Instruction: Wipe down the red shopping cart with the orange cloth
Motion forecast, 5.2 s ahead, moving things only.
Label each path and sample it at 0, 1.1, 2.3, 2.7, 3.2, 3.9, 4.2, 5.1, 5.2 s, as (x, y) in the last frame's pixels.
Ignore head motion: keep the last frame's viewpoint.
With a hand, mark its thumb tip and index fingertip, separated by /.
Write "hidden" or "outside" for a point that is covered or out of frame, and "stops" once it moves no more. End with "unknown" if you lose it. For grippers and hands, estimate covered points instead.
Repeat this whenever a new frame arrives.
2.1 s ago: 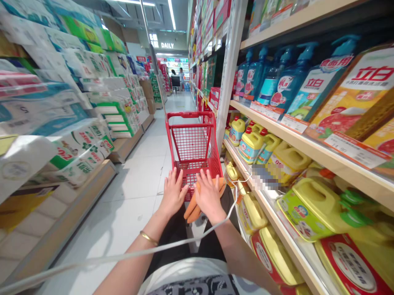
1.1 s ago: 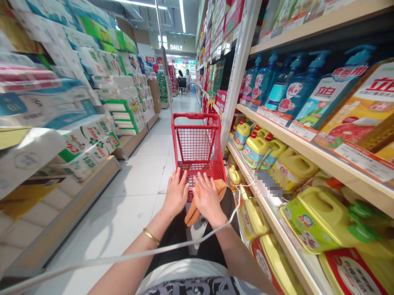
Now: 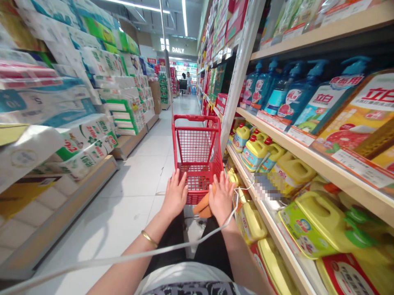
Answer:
orange cloth: (213, 202) (220, 197) (221, 194) (215, 200) (212, 201) (220, 198) (201, 202) (214, 195) (202, 199)
right hand: (212, 185)/(215, 175) (219, 185)/(220, 175) (215, 186)/(217, 175) (213, 186)/(213, 176) (208, 187)/(209, 176) (216, 186)/(218, 176) (190, 196)/(190, 182) (200, 190)/(202, 177) (189, 193)/(190, 180)

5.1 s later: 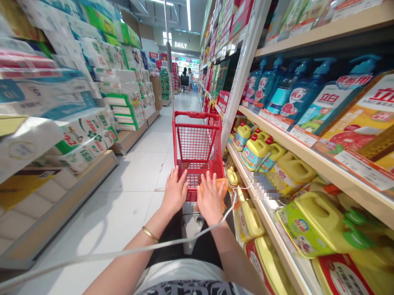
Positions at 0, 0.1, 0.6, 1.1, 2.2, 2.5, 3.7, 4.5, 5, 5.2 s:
orange cloth: (213, 193) (201, 196) (206, 194) (209, 193) (211, 193) (213, 197) (219, 191) (200, 201) (199, 198) (216, 197)
right hand: (199, 187)/(201, 174) (188, 190)/(189, 176) (192, 189)/(194, 175) (194, 187)/(196, 175) (198, 187)/(200, 175) (210, 184)/(212, 174) (215, 184)/(218, 173) (191, 192)/(192, 178) (187, 191)/(188, 178) (215, 184)/(218, 174)

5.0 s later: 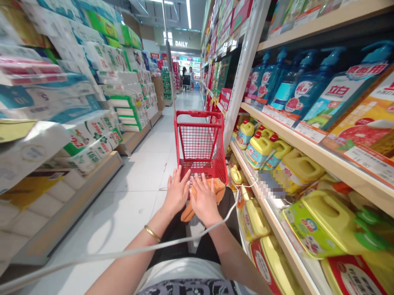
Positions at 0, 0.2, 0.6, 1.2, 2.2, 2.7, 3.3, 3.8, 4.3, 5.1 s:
orange cloth: (203, 197) (220, 196) (207, 199) (209, 198) (206, 200) (205, 198) (210, 198) (208, 198) (207, 198) (221, 190)
right hand: (190, 190)/(190, 177) (218, 184)/(221, 173) (199, 189)/(199, 176) (205, 189)/(206, 176) (196, 190)/(195, 178) (194, 191)/(193, 177) (203, 189)/(203, 177) (198, 189)/(198, 176) (196, 188)/(196, 176) (212, 183)/(215, 172)

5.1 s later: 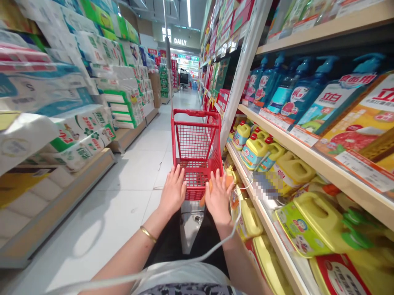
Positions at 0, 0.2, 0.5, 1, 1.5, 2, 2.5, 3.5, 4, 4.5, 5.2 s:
orange cloth: (217, 190) (204, 195) (218, 191) (218, 191) (220, 191) (218, 192) (218, 197) (213, 198) (212, 197) (210, 197) (217, 190)
right hand: (209, 183)/(212, 172) (190, 189)/(192, 175) (210, 182)/(214, 172) (212, 182)/(214, 172) (214, 182)/(217, 172) (213, 182)/(216, 172) (216, 183)/(219, 173) (211, 183)/(213, 173) (208, 184)/(209, 173) (206, 185)/(207, 174) (207, 184)/(210, 173)

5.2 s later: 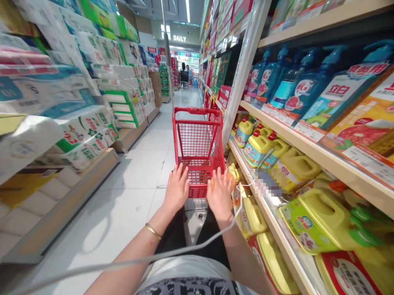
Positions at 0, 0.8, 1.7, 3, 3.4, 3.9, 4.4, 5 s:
orange cloth: (220, 188) (210, 194) (207, 192) (216, 193) (208, 196) (203, 197) (201, 197) (214, 193)
right hand: (210, 182)/(213, 170) (204, 183)/(203, 173) (193, 187)/(194, 175) (212, 180)/(213, 171) (198, 185)/(198, 173) (194, 186)/(193, 175) (190, 187)/(190, 176) (210, 182)/(210, 173)

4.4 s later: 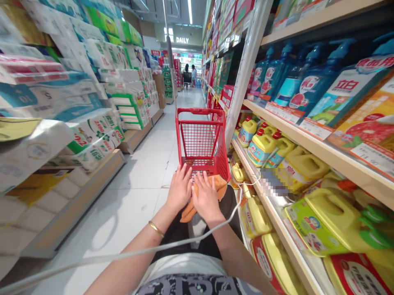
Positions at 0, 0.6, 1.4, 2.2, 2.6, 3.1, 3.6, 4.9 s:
orange cloth: (204, 197) (217, 192) (224, 185) (208, 195) (213, 189) (218, 186) (221, 184) (214, 191)
right hand: (194, 187)/(194, 176) (213, 182)/(213, 173) (215, 180)/(216, 170) (198, 184)/(197, 174) (197, 185)/(199, 173) (203, 184)/(204, 173) (211, 182)/(212, 172) (205, 181)/(204, 175)

